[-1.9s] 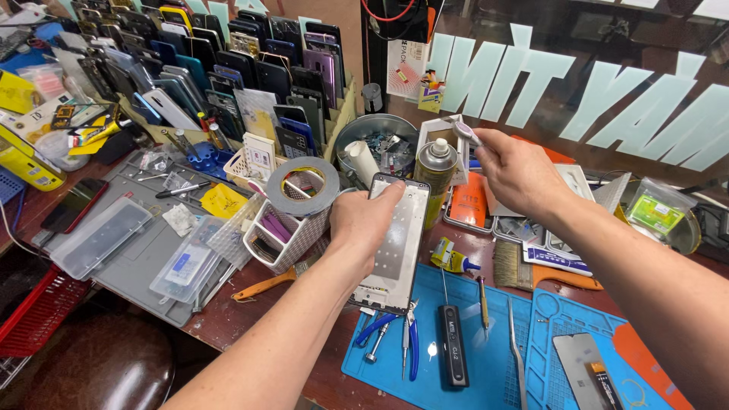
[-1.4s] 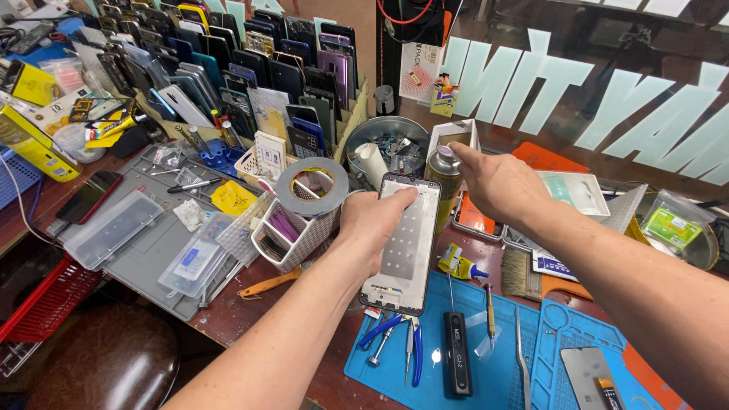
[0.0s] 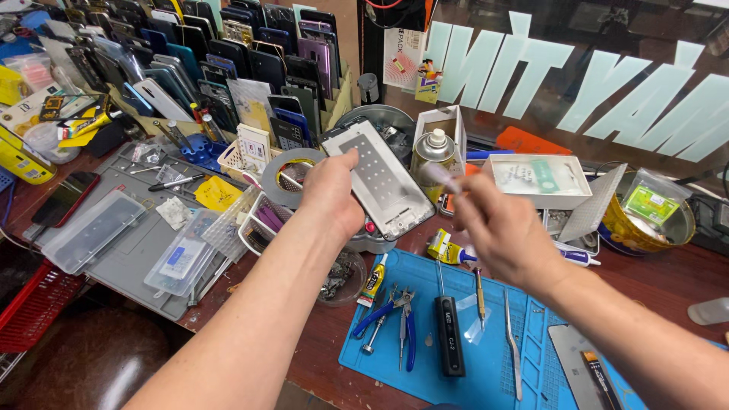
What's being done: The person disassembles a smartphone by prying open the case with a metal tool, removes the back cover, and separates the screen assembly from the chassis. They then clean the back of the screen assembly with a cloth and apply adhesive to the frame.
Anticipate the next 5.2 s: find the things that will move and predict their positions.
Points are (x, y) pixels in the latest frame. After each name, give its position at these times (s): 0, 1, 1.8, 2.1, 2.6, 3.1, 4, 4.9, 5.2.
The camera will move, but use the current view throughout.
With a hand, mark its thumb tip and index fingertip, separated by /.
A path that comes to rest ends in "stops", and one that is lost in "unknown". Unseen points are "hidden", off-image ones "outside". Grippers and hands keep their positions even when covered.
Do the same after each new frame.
smartphone chassis with silver plate: (378, 180) (367, 183) (399, 231) (521, 252) outside outside outside outside outside
white and purple toothbrush: (449, 182) (429, 304) (638, 364) stops
left hand: (354, 153)/(364, 146) (348, 156)/(353, 146) (386, 206)/(389, 200) (505, 219)/(514, 205) outside outside outside outside outside
right hand: (454, 205)/(450, 181) (430, 287)/(435, 266) (489, 290)/(480, 301) (573, 281)/(551, 275) outside outside outside outside outside

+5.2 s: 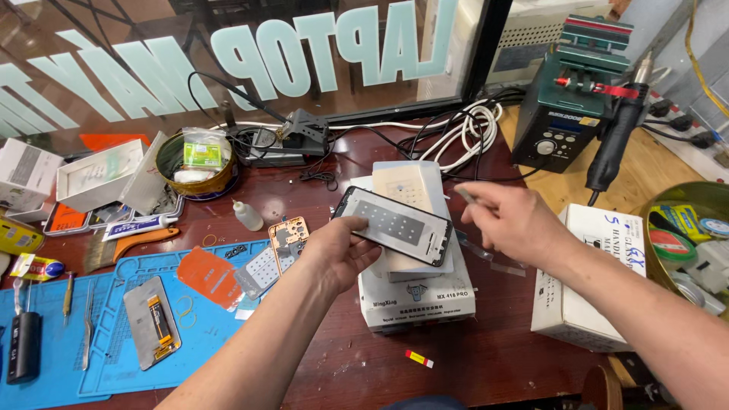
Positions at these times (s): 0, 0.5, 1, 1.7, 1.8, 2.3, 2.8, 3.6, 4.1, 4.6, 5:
thin metal blade: (467, 197) (456, 215) (455, 226) (434, 215) (433, 214) (420, 209) (396, 201) (358, 189) (365, 189) (400, 204) (397, 202)
right hand: (476, 210)/(462, 194) (470, 228)/(464, 225) (458, 226)/(452, 219) (438, 215)/(433, 210) (435, 215)/(434, 210) (426, 209)/(421, 205) (402, 202)/(398, 197) (364, 191)/(362, 189) (371, 193)/(369, 192) (405, 205)/(404, 200) (402, 202)/(398, 198)

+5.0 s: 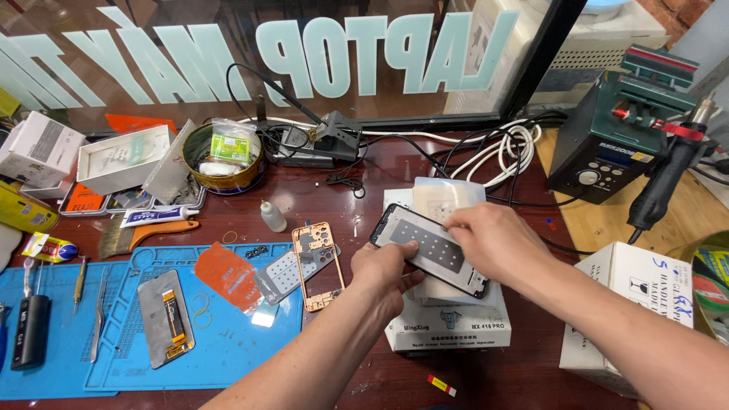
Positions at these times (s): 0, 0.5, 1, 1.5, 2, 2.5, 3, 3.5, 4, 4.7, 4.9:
smartphone chassis with silver plate: (431, 251) (429, 251) (429, 250) (430, 250) (433, 250) (431, 251) (431, 250) (430, 250) (429, 249) (429, 223) (409, 211)
thin metal blade: (445, 228) (408, 209) (397, 206) (442, 225) (487, 246) (441, 224) (397, 205) (489, 249) (466, 238) (516, 207) (510, 241)
translucent stained silicone mat: (450, 236) (450, 236) (450, 236) (450, 236) (450, 236) (450, 236) (450, 236) (450, 236) (450, 236) (439, 224) (446, 232)
left hand: (414, 243)/(403, 245) (415, 245)/(405, 244) (413, 244)/(404, 242) (414, 243)/(406, 244) (412, 245)/(404, 247) (413, 245)/(406, 247) (413, 243)/(406, 242) (413, 246)/(405, 245) (413, 245)/(406, 244) (403, 242)/(411, 242) (383, 234)/(390, 237)
right hand: (452, 228)/(445, 223) (416, 215)/(412, 212) (403, 208)/(399, 205) (451, 230)/(445, 228) (492, 250)/(489, 244) (448, 227)/(442, 225) (404, 208)/(402, 205) (495, 253)/(491, 244) (475, 241)/(467, 236) (518, 221)/(512, 242) (491, 236)/(492, 235)

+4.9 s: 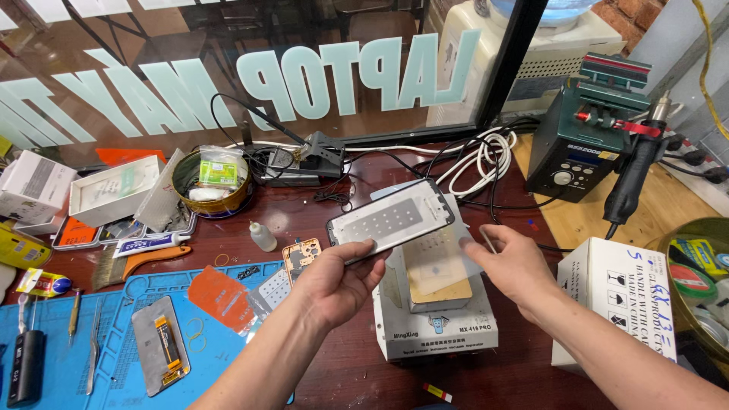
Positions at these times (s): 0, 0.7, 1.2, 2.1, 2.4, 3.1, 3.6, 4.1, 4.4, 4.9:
smartphone chassis with silver plate: (392, 220) (397, 252) (411, 286) (407, 289) (413, 287) (415, 287) (423, 285) stops
thin metal blade: (489, 241) (469, 232) (455, 227) (432, 231) (443, 224) (474, 228) (480, 258) (473, 257) (473, 258) (458, 246)
left hand: (366, 244)/(373, 246) (381, 269)/(386, 268) (402, 286)/(391, 283) (414, 213)/(411, 228) (385, 197)/(377, 209) (370, 225)/(360, 192) (456, 289)/(418, 252) stops
right hand: (470, 238)/(472, 238) (450, 243)/(449, 235) (445, 238)/(446, 231) (424, 237)/(427, 224) (442, 233)/(447, 224) (484, 240)/(478, 230) (483, 264)/(478, 255) (479, 264)/(472, 256) (477, 263)/(473, 257) (467, 252)/(464, 247)

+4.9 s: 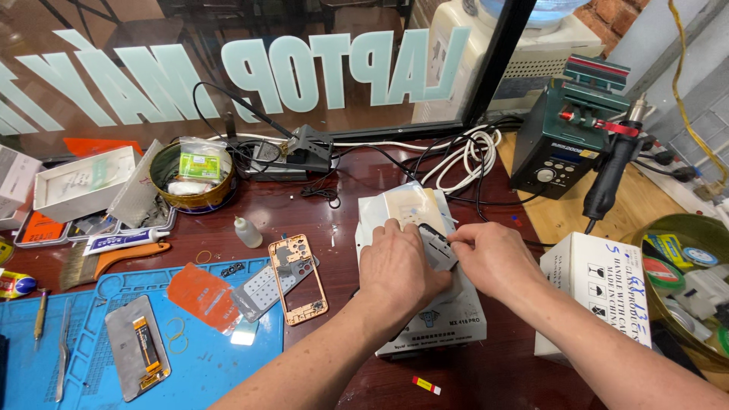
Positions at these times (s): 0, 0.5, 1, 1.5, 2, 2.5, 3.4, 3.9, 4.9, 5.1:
thin metal blade: (449, 240) (447, 238) (462, 250) (456, 245) (444, 237) (442, 238) (430, 228) (429, 227) (475, 213) (472, 230)
left hand: (444, 279)/(409, 244) (446, 279)/(411, 241) (445, 278)/(410, 243) (446, 278)/(408, 244) (447, 280)/(410, 243) (447, 280)/(410, 246) (453, 281)/(411, 242) (454, 279)/(412, 239) (437, 264)/(406, 234) (409, 231)/(407, 241)
right hand: (458, 246)/(454, 241) (453, 242)/(450, 235) (467, 257)/(463, 251) (462, 249)/(456, 243) (452, 244)/(448, 240) (449, 241)/(445, 238) (436, 232)/(434, 227) (436, 230)/(432, 227) (462, 220)/(467, 231) (462, 240)/(460, 245)

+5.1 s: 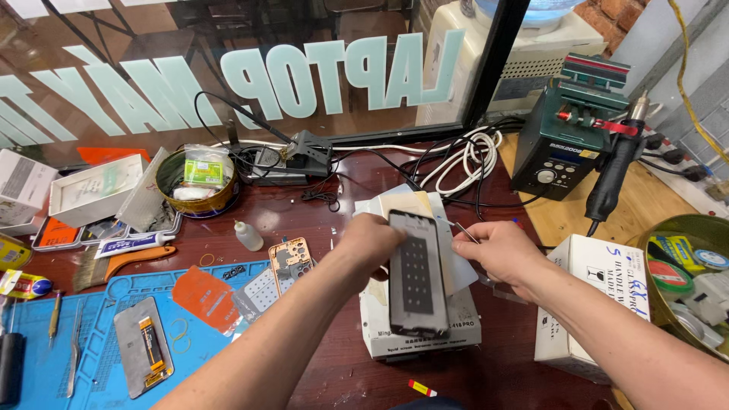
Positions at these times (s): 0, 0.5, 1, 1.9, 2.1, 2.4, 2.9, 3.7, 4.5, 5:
smartphone chassis with silver plate: (417, 273) (409, 254) (411, 259) stops
thin metal blade: (467, 233) (470, 239) (466, 257) (469, 263) (447, 251) (450, 251) (420, 224) (433, 244) stops
left hand: (403, 235)/(401, 244) (386, 247)/(378, 244) (386, 240)/(377, 241) (397, 252)/(386, 263) (397, 252)/(384, 262) stops
right hand: (456, 243)/(455, 248) (473, 245)/(466, 237) (470, 261)/(467, 255) (473, 266)/(470, 261) (453, 253)/(448, 247) (451, 253)/(444, 246) (423, 230)/(419, 223) (434, 250)/(436, 241) stops

